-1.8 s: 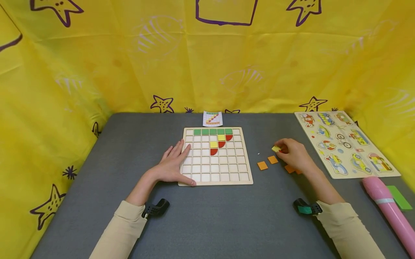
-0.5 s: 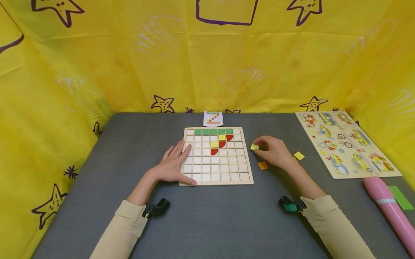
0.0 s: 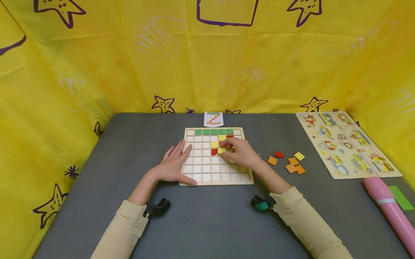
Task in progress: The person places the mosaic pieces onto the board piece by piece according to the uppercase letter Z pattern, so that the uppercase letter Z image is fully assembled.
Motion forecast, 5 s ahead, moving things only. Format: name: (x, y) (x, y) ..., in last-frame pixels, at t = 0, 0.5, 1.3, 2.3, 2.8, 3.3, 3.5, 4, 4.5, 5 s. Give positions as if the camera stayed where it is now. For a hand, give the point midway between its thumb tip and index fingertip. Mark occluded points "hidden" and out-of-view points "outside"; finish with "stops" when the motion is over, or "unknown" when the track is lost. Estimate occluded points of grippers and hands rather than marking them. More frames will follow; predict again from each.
yellow square tile: (222, 151) (207, 152) stops
red quarter-circle tile: (279, 155) (279, 155) (279, 155) (272, 151) (250, 149) (226, 152) (217, 155) (208, 160) stops
right hand: (219, 152) (204, 152) (245, 154) (270, 152) (248, 151) (224, 154) (215, 158) (205, 160) (205, 159) (210, 157)

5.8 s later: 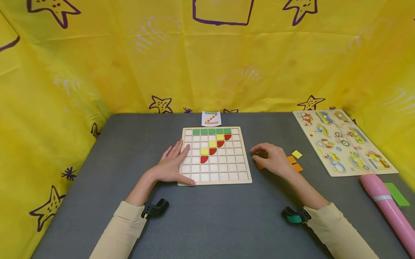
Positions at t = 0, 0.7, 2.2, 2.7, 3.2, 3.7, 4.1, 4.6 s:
yellow square tile: (297, 154) (293, 153) (218, 154) (196, 159) stops
right hand: (251, 155) (284, 151) (214, 155) (192, 161) (197, 158) (242, 163) (261, 167) (258, 166)

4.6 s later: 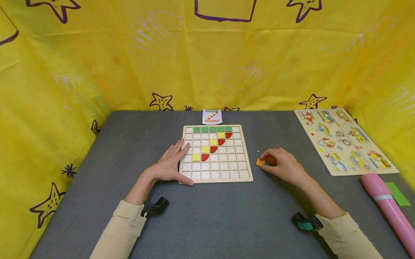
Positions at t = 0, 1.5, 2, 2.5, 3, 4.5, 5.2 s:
orange square tile: (261, 163) (196, 165) stops
orange square tile: (271, 160) (271, 160) (271, 160) (271, 159) (271, 158) (219, 165) (206, 166)
right hand: (259, 165) (194, 169) (198, 165) (243, 162) (269, 161) (218, 167) (205, 166)

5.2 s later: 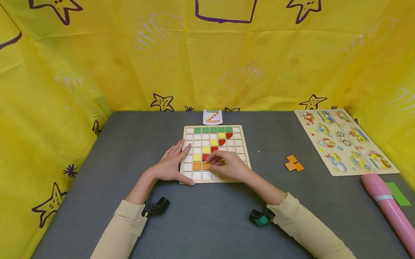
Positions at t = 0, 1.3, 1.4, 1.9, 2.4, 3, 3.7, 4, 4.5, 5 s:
orange square tile: (290, 166) (289, 165) (289, 165) (277, 165) (263, 162) (233, 161) (215, 166) stops
right hand: (206, 166) (280, 164) (283, 165) (278, 165) (262, 163) (232, 164) (214, 168) (217, 167) (240, 162) (270, 159)

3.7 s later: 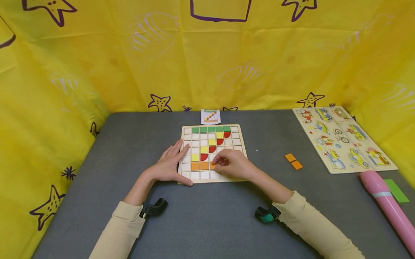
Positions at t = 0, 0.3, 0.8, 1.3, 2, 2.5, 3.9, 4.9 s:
orange square tile: (290, 158) (290, 158) (290, 158) (285, 157) (278, 157) (269, 157) (223, 165) (223, 165)
right hand: (212, 168) (215, 167) (238, 162) (269, 158) (276, 157) (266, 157) (228, 161) (278, 161)

